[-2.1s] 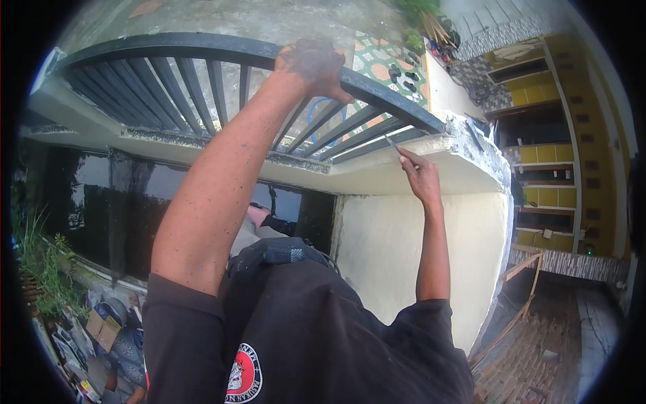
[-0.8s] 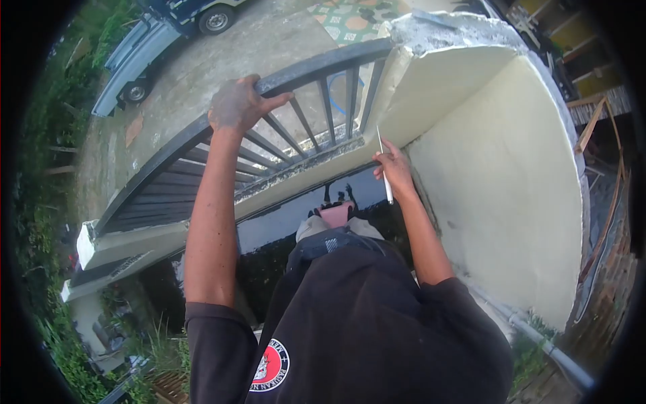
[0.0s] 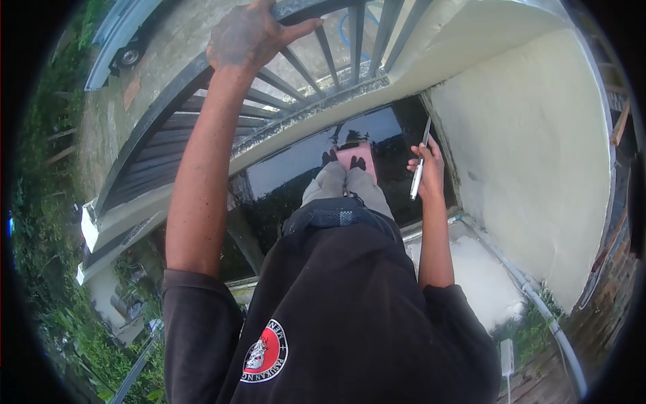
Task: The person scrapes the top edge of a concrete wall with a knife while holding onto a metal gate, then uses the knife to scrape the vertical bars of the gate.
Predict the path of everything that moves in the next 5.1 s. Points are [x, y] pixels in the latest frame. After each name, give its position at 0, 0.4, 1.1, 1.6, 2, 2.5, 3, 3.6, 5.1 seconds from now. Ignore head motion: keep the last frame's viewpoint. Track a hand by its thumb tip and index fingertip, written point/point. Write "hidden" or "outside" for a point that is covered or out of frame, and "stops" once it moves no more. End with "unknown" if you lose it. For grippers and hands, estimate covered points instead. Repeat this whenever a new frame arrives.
knife with white handle: [421, 159] [410, 165] [404, 167] [396, 160] [395, 156] [390, 166] [376, 162] [381, 102] [386, 103]
left hand: [321, 22]/[263, 15] [320, 22]/[263, 16] [319, 25]/[260, 23] [320, 22]/[259, 18] [320, 24]/[261, 24] [315, 23]/[259, 24] [321, 32]/[262, 13] [313, 25]/[261, 12] [299, 64]/[271, 42]
right hand: [421, 145]/[425, 135] [409, 152]/[411, 142] [402, 155]/[403, 144] [393, 147]/[395, 136] [393, 143]/[396, 132] [386, 156]/[388, 143] [376, 153]/[374, 152] [377, 104]/[379, 92] [382, 104]/[388, 95]

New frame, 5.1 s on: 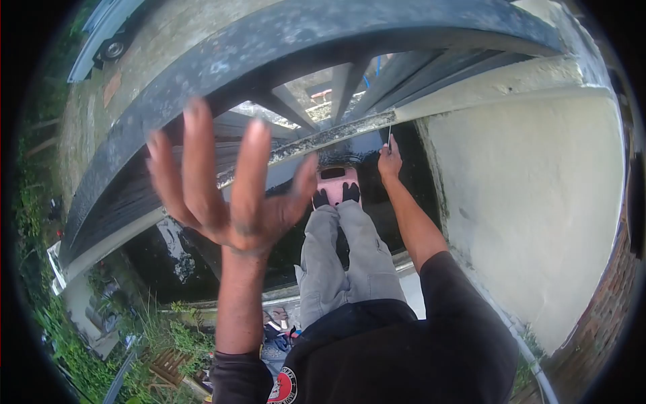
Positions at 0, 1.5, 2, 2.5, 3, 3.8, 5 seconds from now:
knife with white handle: [390, 143] [366, 150] [370, 147] [382, 144] [324, 171] [254, 196] [234, 201]
left hand: [309, 147]/[255, 113] [311, 239]/[309, 237] [304, 241]/[303, 241] [310, 240]/[309, 240] [298, 245]/[299, 244] [267, 230]/[269, 225] [292, 269]/[301, 273]
right hand: [385, 145]/[393, 134] [362, 155]/[368, 142] [359, 152]/[369, 139] [376, 148]/[385, 135] [318, 172]/[323, 156] [257, 204]/[252, 189] [234, 207]/[237, 194]

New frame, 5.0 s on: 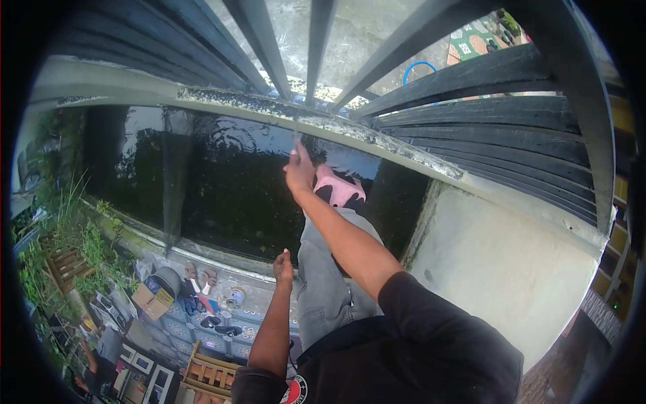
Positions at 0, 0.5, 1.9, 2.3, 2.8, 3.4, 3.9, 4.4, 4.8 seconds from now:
knife with white handle: [296, 143] [305, 146] [319, 164] [351, 173] [430, 202] [402, 168] [393, 167] [373, 161] [353, 159]
left hand: [285, 249]/[290, 257] [306, 229]/[308, 231] [293, 246]/[296, 251] [299, 242]/[297, 244] [304, 237]/[301, 239] [307, 240]/[304, 242] [305, 235]/[302, 237] [299, 237]/[299, 242] [295, 239]/[297, 244]
right hand: [294, 150]/[302, 139] [298, 148]/[307, 137] [317, 171]/[322, 167] [350, 181]/[356, 175] [433, 195]/[436, 193] [399, 180]/[411, 166] [382, 170]/[400, 159] [363, 160]/[378, 149] [341, 163]/[359, 149]

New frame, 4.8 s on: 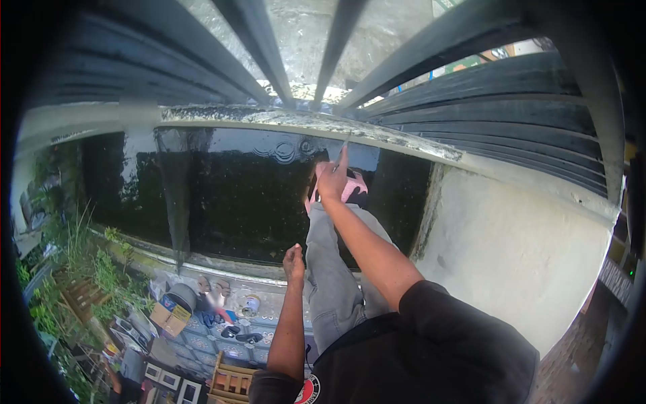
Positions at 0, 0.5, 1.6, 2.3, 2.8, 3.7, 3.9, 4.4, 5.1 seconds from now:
knife with white handle: [342, 155] [266, 143] [217, 167] [251, 117] [248, 119] [417, 207] [429, 217] [437, 229] [426, 290]
left hand: [297, 243]/[300, 247] [293, 250]/[297, 252] [300, 269]/[305, 269] [293, 259]/[297, 260] [298, 264]/[304, 265] [284, 253]/[288, 254] [262, 237]/[266, 234] [304, 175]/[298, 161] unknown
right hand: [330, 161]/[346, 144] [259, 146]/[276, 126] [214, 160]/[215, 136] [246, 128]/[260, 102] [249, 107]/[246, 111] [418, 202]/[411, 209] [433, 209]/[424, 216] [444, 222]/[431, 222] [432, 293]/[419, 289]

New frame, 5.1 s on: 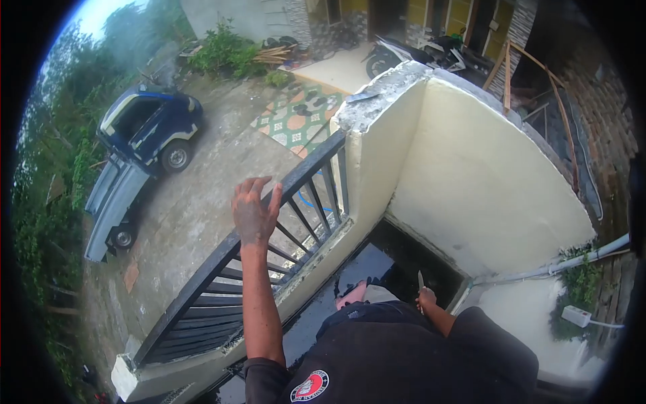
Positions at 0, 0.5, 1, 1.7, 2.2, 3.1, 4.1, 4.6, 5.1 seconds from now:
knife with white handle: [421, 289] [416, 269] [365, 233] [324, 225] [322, 227] [321, 226] [328, 206] [318, 208] [311, 207]
left hand: [276, 186]/[269, 181] [290, 177]/[275, 188] [293, 178]/[277, 189] [343, 154]/[328, 142] [344, 154]/[326, 142] [345, 153]/[326, 141] [341, 133]/[323, 140] [335, 130]/[317, 143] [336, 132]/[319, 145]
right hand: [425, 286]/[418, 294] [418, 265]/[415, 275] [363, 227]/[358, 236] [331, 216]/[321, 221] [331, 217]/[318, 223] [331, 214]/[318, 220] [334, 193]/[322, 205] [328, 192]/[321, 202] [319, 193]/[313, 200]

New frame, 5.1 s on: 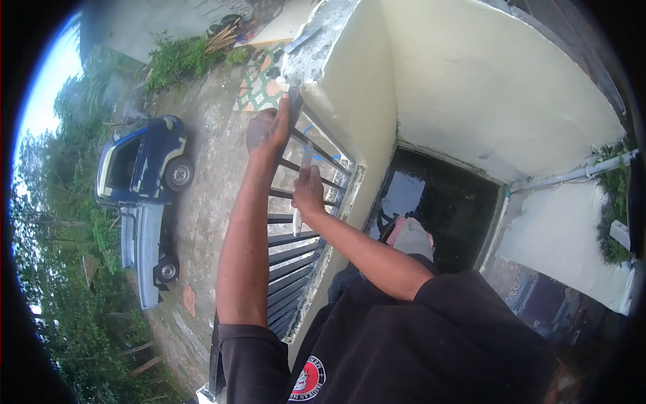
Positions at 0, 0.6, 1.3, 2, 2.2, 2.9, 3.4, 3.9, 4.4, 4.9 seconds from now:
knife with white handle: [302, 184] [303, 188] [296, 181] [293, 183] [306, 189] [327, 181] [341, 148] [349, 155] [344, 147] [336, 149]
left hand: [285, 95]/[278, 115] [272, 95]/[275, 119] [248, 95]/[270, 117] [251, 94]/[272, 115] [251, 93]/[269, 114] [257, 92]/[273, 114] [266, 93]/[272, 111] [257, 113]/[261, 124] [204, 242]/[222, 258] [206, 243]/[219, 260]
right hand: [303, 165]/[301, 175] [302, 160]/[296, 169] [299, 150]/[293, 163] [294, 157]/[290, 169] [307, 164]/[303, 173] [321, 157]/[321, 150] [337, 152]/[331, 144] [350, 160]/[341, 154] [349, 151]/[339, 147] [342, 151]/[334, 147]

